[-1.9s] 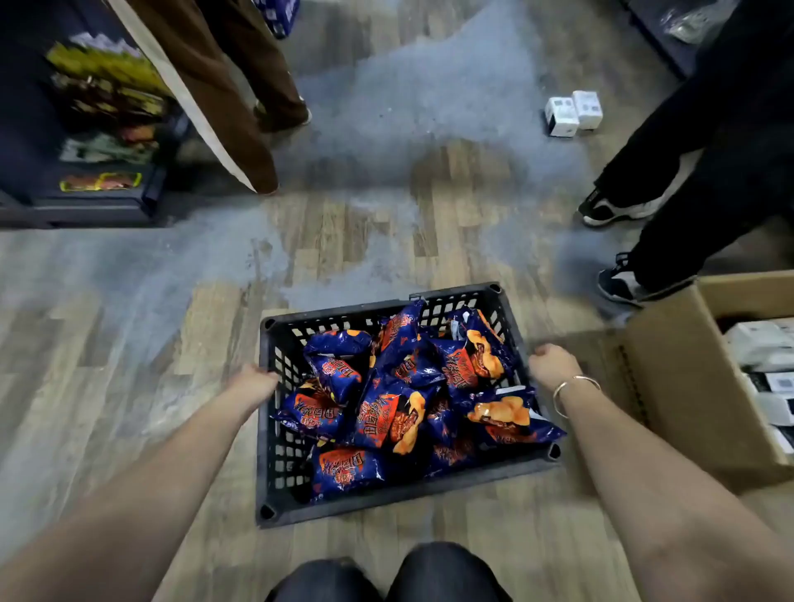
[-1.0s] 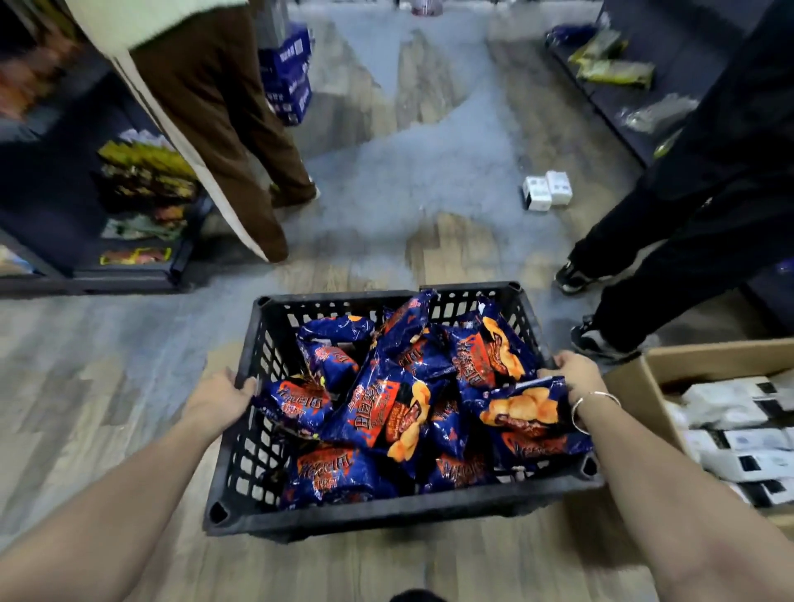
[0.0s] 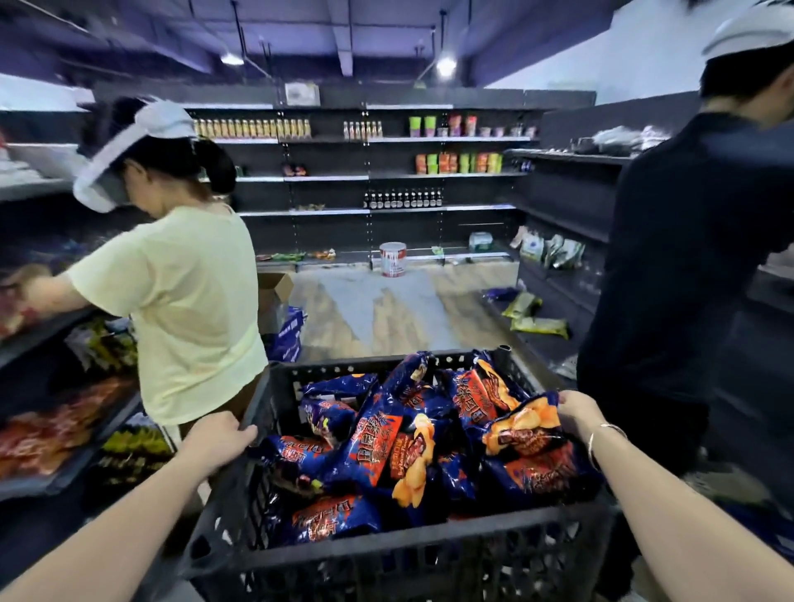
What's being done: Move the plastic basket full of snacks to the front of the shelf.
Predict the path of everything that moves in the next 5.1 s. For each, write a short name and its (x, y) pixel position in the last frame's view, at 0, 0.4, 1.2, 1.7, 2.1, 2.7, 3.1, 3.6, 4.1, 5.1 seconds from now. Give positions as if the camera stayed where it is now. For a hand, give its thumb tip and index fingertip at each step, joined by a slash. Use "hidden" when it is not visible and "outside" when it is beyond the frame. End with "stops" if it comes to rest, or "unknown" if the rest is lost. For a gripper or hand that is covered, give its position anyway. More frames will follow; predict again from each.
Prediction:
black plastic basket: (403, 484) (389, 345) (416, 245) (395, 226) (392, 211) (402, 193) (398, 187) (399, 179) (397, 175) (394, 184)
left hand: (253, 422)/(230, 439) (300, 329)/(284, 341) (349, 259)/(344, 266) (346, 235)/(342, 241) (351, 218)/(346, 226) (365, 211)/(363, 211) (368, 207)/(365, 206) (372, 203)/(370, 202) (374, 202)/(372, 202) (373, 207)/(371, 209)
right hand: (549, 414)/(554, 423) (515, 333)/(521, 342) (488, 258)/(489, 260) (458, 236)/(459, 239) (448, 225)/(449, 226) (441, 210)/(442, 211) (434, 210)/(436, 212) (425, 198)/(428, 205) (424, 203)/(423, 201) (415, 209)/(417, 208)

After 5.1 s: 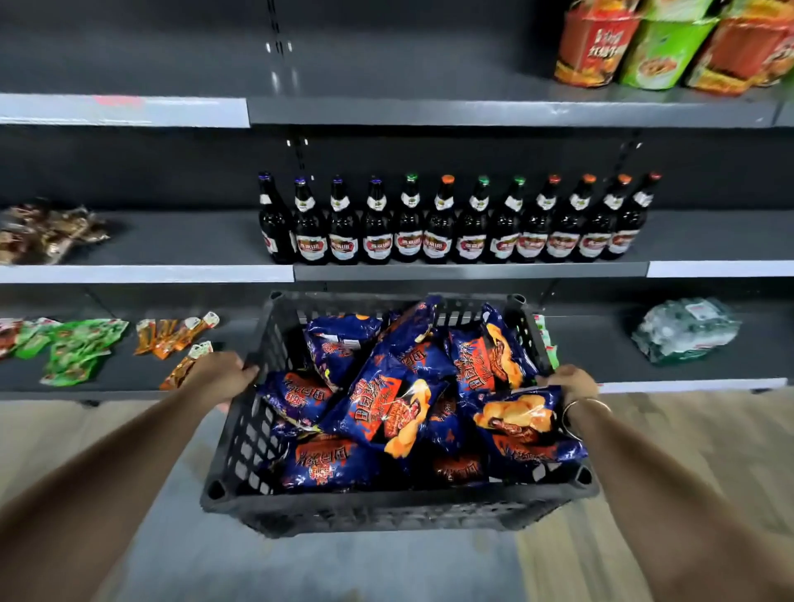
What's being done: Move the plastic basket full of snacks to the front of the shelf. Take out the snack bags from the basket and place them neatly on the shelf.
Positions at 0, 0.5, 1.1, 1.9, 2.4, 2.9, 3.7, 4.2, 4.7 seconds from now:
black plastic basket: (401, 416) (383, 322) (393, 322) (394, 313) (403, 279) stops
left hand: (254, 363)/(235, 382) (285, 358)/(273, 354) (304, 360)/(291, 360) (313, 346)/(303, 346) (349, 319)/(356, 315) (343, 342)/(347, 338) (276, 38)/(297, 25) (273, 13)/(296, 7) (285, 33)/(309, 21)
right hand: (534, 386)/(553, 390) (497, 352)/(511, 357) (487, 355)/(495, 355) (489, 352)/(502, 356) (520, 333)/(505, 327) (527, 343)/(515, 334) (552, 73)/(540, 71) (567, 56)/(552, 56) (563, 73)/(546, 73)

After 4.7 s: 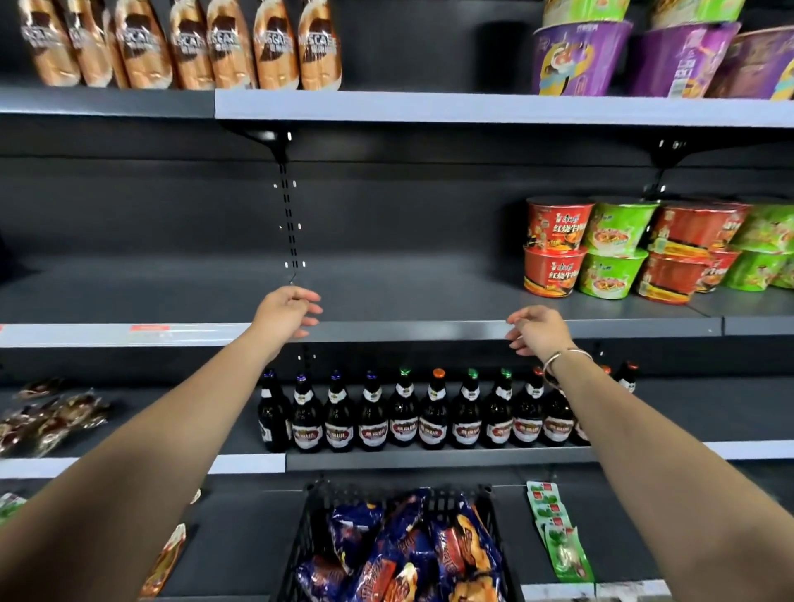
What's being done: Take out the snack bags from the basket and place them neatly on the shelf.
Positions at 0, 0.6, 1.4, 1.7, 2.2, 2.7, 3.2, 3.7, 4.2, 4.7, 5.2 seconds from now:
blue chip bag: (385, 583) (385, 583) (385, 583) (389, 582) (391, 558) (375, 557) (380, 551) (355, 456) (204, 341) outside outside
blue chip bag: (475, 591) (475, 591) (475, 591) (475, 591) (475, 591) (475, 591) (484, 570) (458, 438) (307, 296) (51, 245) outside
left hand: (299, 303)/(319, 297) (338, 434)/(351, 430) (369, 587)/(347, 575) outside/(351, 582) (374, 564)/(360, 545) (352, 542)/(349, 532) (354, 533)/(357, 524) (330, 438)/(328, 431) (175, 321)/(179, 314) outside outside
right hand: (524, 321)/(509, 323) (503, 464)/(492, 464) (508, 555)/(492, 550) (511, 549)/(499, 547) (543, 596)/(524, 586) outside outside/(518, 590) (484, 452)/(490, 436) (341, 289)/(334, 278) (89, 218)/(75, 197) (18, 200)/outside

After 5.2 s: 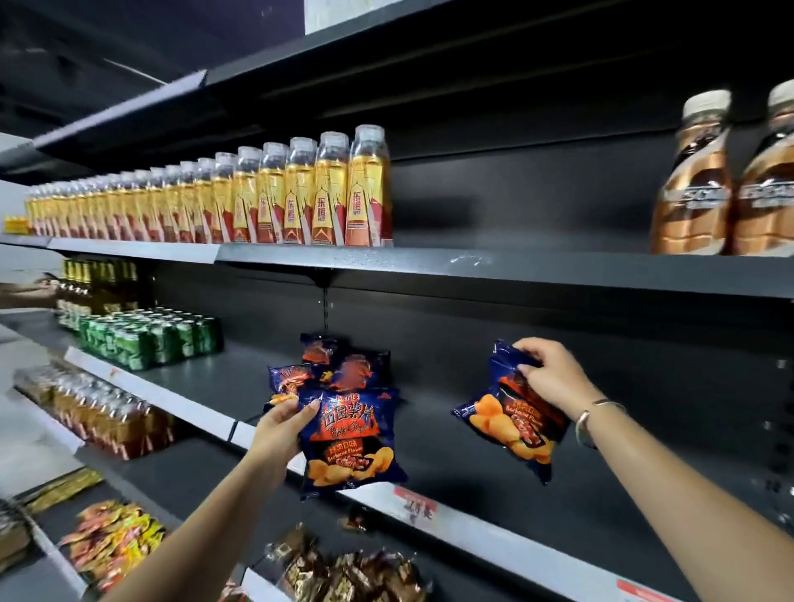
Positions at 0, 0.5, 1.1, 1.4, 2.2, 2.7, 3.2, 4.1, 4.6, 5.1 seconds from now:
blue chip bag: (350, 438) (286, 390) (281, 391) (280, 395) (273, 381) (259, 369) (286, 373) stops
blue chip bag: (515, 413) (376, 395) (348, 412) (338, 411) (328, 399) (326, 403) (326, 417) stops
left hand: (319, 408)/(320, 407) (269, 365)/(271, 366) (274, 369)/(272, 372) (270, 378)/(263, 374) (265, 427)/(294, 378) (276, 381)/(293, 367) (392, 435)/(407, 445) outside outside outside
right hand: (518, 369)/(500, 357) (375, 356)/(370, 351) (334, 373)/(332, 369) (322, 366)/(330, 363) (302, 417)/(297, 379) (299, 411)/(302, 372) (444, 474)/(452, 458) unknown

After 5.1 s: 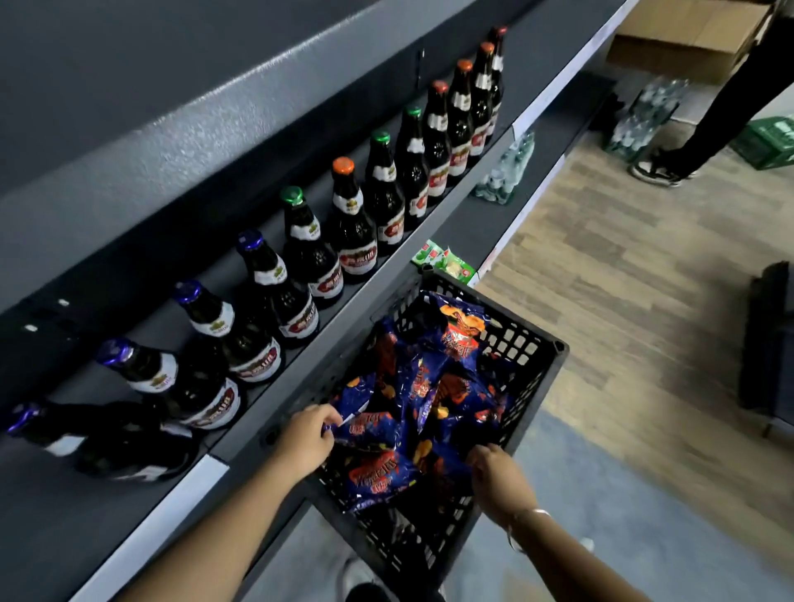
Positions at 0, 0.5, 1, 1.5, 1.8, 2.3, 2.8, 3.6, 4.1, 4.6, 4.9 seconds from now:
blue chip bag: (378, 478) (378, 478) (378, 478) (399, 482) (423, 483) (427, 394) hidden hidden hidden hidden hidden
blue chip bag: (447, 469) (447, 469) (447, 469) (453, 457) (475, 416) (514, 260) hidden hidden hidden hidden hidden
left hand: (326, 429)/(340, 422) (338, 430)/(359, 427) (407, 478)/(422, 474) (414, 468)/(422, 455) (435, 442)/(434, 425) (401, 294)/(400, 297) unknown
right hand: (481, 469)/(467, 464) (490, 465)/(481, 462) (449, 462)/(478, 453) (457, 448)/(479, 443) (489, 400)/(503, 392) (532, 164)/(541, 148) unknown

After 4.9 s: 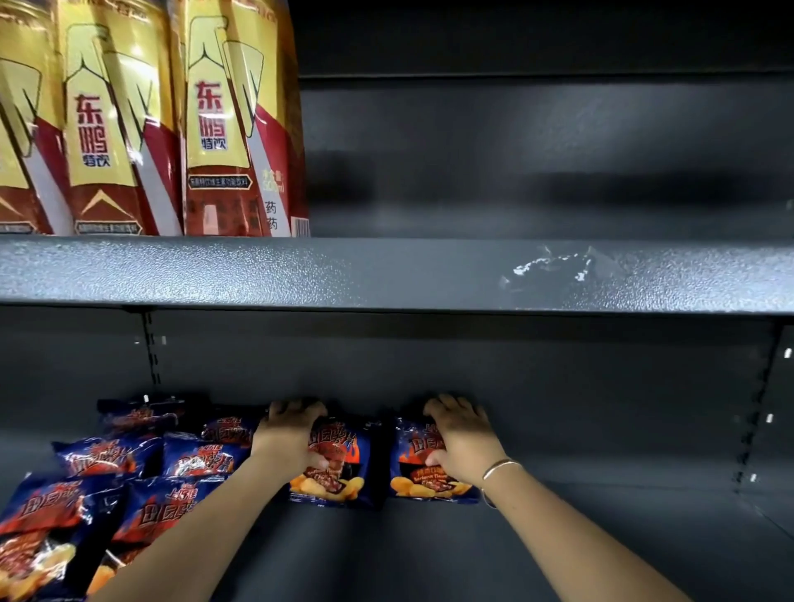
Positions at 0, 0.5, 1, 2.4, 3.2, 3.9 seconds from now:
blue chip bag: (330, 462) (322, 464) (365, 493) hidden hidden hidden
blue chip bag: (431, 459) (414, 461) (456, 481) hidden hidden hidden
left hand: (331, 456)/(325, 402) (337, 447)/(326, 400) (764, 554)/(769, 563) outside outside outside
right hand: (426, 454)/(422, 405) (417, 452)/(419, 392) (700, 484)/(696, 483) unknown

